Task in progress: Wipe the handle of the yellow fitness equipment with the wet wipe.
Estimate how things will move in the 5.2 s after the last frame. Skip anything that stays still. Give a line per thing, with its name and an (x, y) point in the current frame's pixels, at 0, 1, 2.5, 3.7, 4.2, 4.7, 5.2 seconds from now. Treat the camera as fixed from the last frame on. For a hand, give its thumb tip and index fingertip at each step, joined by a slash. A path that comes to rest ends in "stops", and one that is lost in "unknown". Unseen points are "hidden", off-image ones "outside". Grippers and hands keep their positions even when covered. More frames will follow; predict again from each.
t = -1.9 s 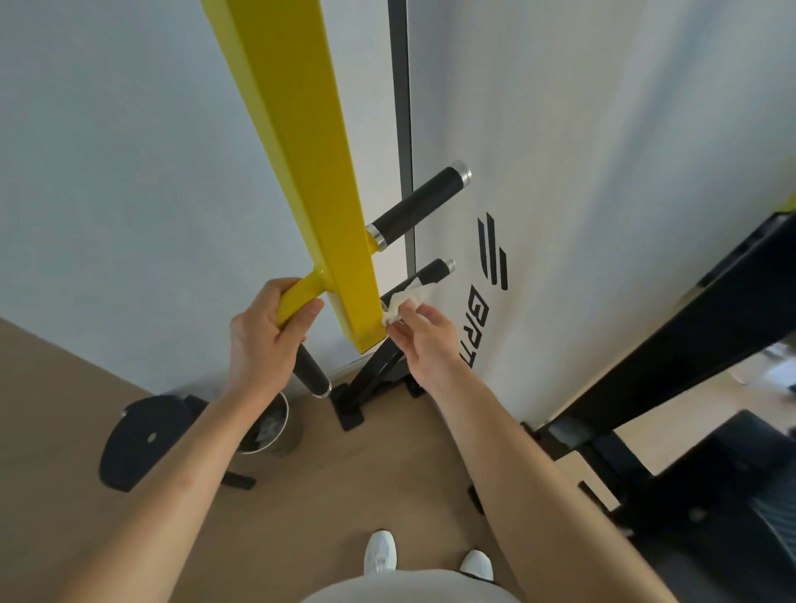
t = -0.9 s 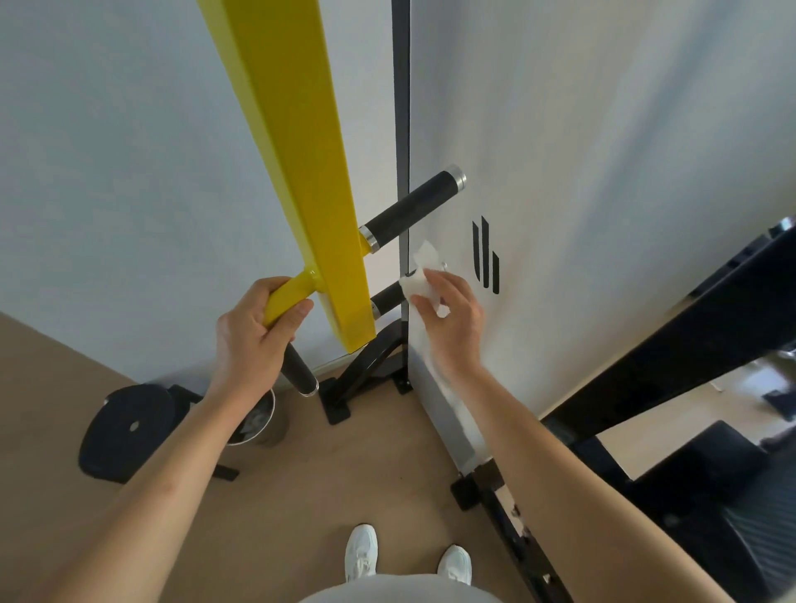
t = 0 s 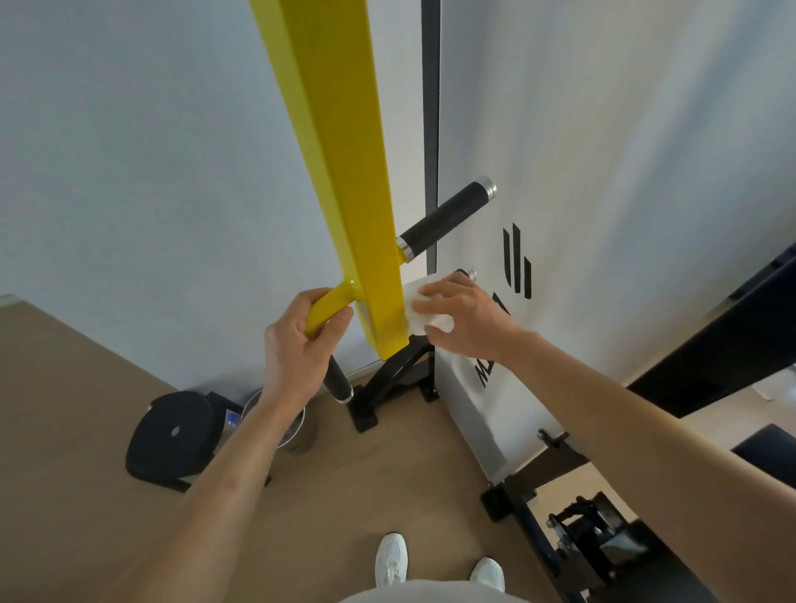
white wet wipe: (425, 306) (430, 286) (467, 307) (484, 259) (459, 198) (427, 236) (480, 248)
right hand: (425, 324)/(416, 305) (446, 305)/(435, 298) (477, 301)/(476, 300) (487, 264)/(491, 253) (468, 224)/(454, 196) (433, 268)/(403, 241) (496, 244)/(486, 241)

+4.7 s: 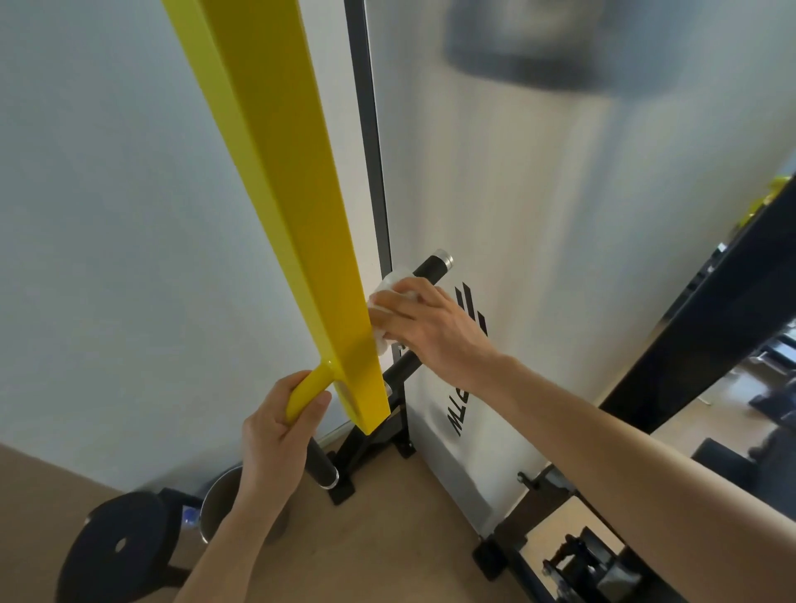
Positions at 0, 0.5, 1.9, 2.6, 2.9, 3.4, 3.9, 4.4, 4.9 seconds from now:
white wet wipe: (389, 305) (439, 310) (411, 294) (400, 290) (383, 321) (427, 260) (363, 431) (301, 483) outside
left hand: (322, 395)/(315, 377) (320, 389)/(312, 371) (320, 389)/(308, 373) (319, 387)/(311, 371) (321, 389)/(313, 373) (318, 383)/(311, 366) (268, 445)/(286, 427) (275, 453)/(290, 444) (310, 572)/(324, 553)
right hand: (398, 334)/(367, 312) (453, 305)/(443, 303) (409, 282)/(416, 291) (405, 289)/(386, 279) (370, 327)/(357, 316) (439, 263)/(448, 279) (376, 431)/(366, 424) (320, 464)/(319, 443) (341, 600)/(340, 584)

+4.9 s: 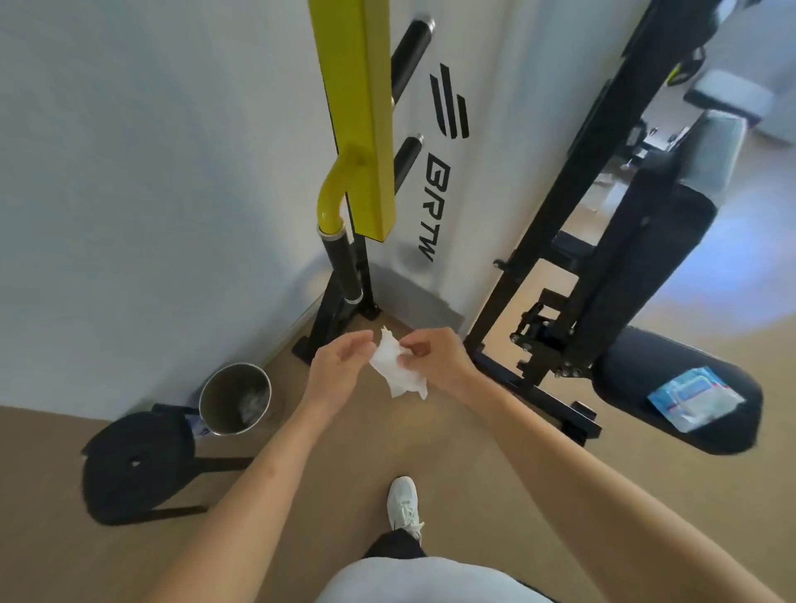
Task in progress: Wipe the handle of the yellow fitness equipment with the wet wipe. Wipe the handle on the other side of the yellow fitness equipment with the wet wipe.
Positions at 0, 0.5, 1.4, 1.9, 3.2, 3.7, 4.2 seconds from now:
white wet wipe: (397, 364) (633, 487) outside outside (792, 118) (690, 32) outside
left hand: (373, 346)/(376, 335) (668, 500)/(631, 452) outside outside (791, 114)/(780, 116) (691, 26)/(685, 33) (655, 4)/outside
right hand: (403, 358)/(396, 351) (654, 492)/(654, 468) outside outside outside (703, 18)/(709, 4) outside

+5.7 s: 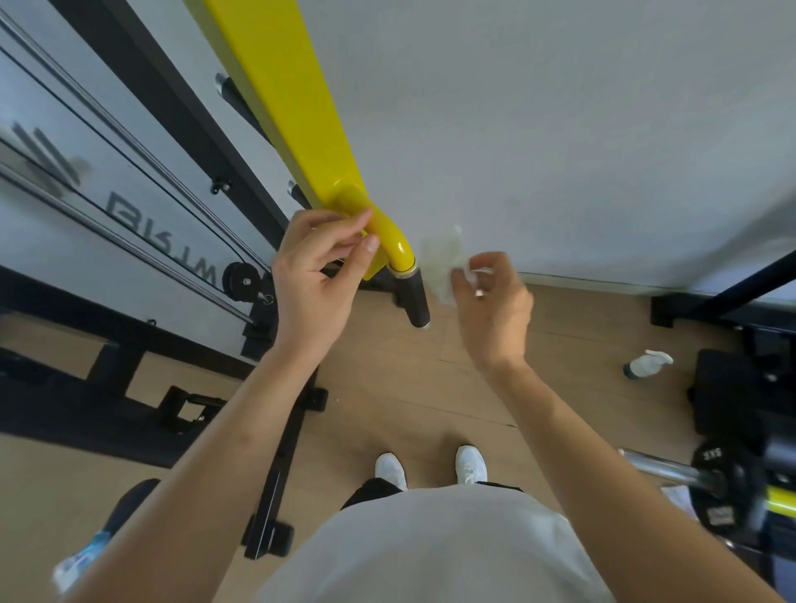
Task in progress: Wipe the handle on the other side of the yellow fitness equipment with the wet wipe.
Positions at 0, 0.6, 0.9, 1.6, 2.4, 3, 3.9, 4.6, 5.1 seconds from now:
white wet wipe: (445, 264) (408, 278) (414, 307) (408, 268) (412, 343) (364, 347) (389, 272) (378, 286) (394, 316)
left hand: (369, 238)/(364, 213) (363, 243)/(362, 217) (364, 243)/(360, 216) (368, 238)/(366, 211) (371, 292)/(367, 268) (374, 340)/(377, 326) (386, 285)/(391, 298) (392, 293)/(371, 284) (402, 314)/(388, 330)
right hand: (459, 269)/(465, 272) (395, 290)/(407, 259) (402, 316)/(409, 291) (393, 279)/(398, 256) (418, 355)/(423, 344) (382, 368)/(386, 325) (391, 272)/(392, 254) (395, 265)/(391, 251) (402, 261)/(402, 244)

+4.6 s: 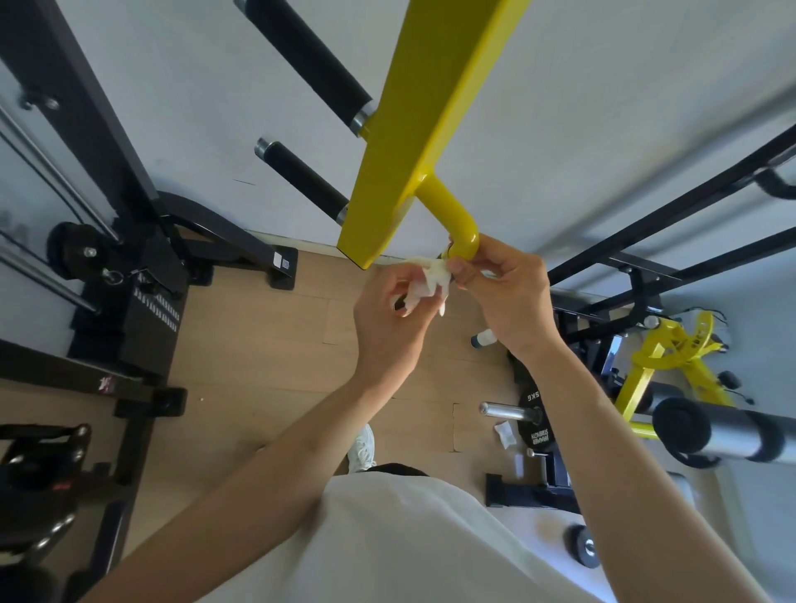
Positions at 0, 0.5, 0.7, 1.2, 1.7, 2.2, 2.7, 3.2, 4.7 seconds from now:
white wet wipe: (429, 281) (391, 307) (370, 353) (262, 225) (334, 194) (341, 201) (307, 160) (268, 191) (309, 135)
left hand: (439, 289)/(427, 279) (397, 305)/(387, 322) (372, 352)/(360, 363) (268, 220)/(264, 199) (319, 195)/(327, 176) (333, 196)/(345, 188) (303, 165)/(307, 161) (272, 178)/(270, 190) (317, 145)/(308, 150)
right hand: (454, 262)/(451, 247) (457, 257)/(456, 240) (462, 258)/(461, 241) (398, 228)/(461, 180) (396, 199)/(458, 141) (401, 197)/(457, 148) (406, 192)/(450, 155) (411, 192)/(447, 155) (425, 179)/(455, 146)

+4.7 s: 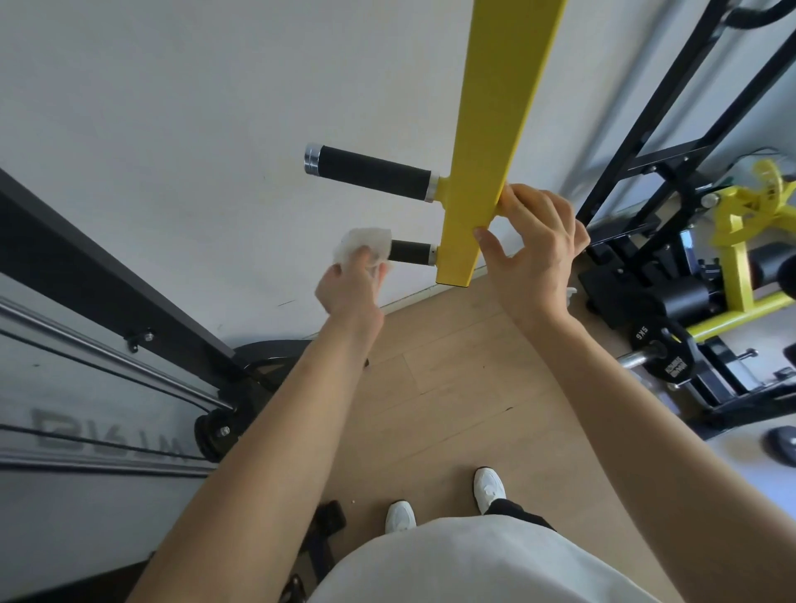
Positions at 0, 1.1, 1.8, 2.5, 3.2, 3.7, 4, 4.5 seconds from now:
white wet wipe: (364, 250) (400, 261) (379, 258) (343, 209) (370, 193) (376, 199) (412, 209) (327, 246)
left hand: (375, 253)/(369, 260) (414, 247)/(405, 259) (397, 251)/(391, 258) (357, 202)/(341, 173) (369, 202)/(369, 175) (375, 204)/(379, 176) (408, 214)/(407, 191) (308, 218)/(320, 246)
right hand: (483, 229)/(493, 191) (481, 242)/(496, 201) (480, 244)/(495, 203) (487, 243)/(499, 205) (483, 241)/(497, 221) (482, 244)/(497, 225) (481, 250)/(498, 229) (481, 253)/(498, 232)

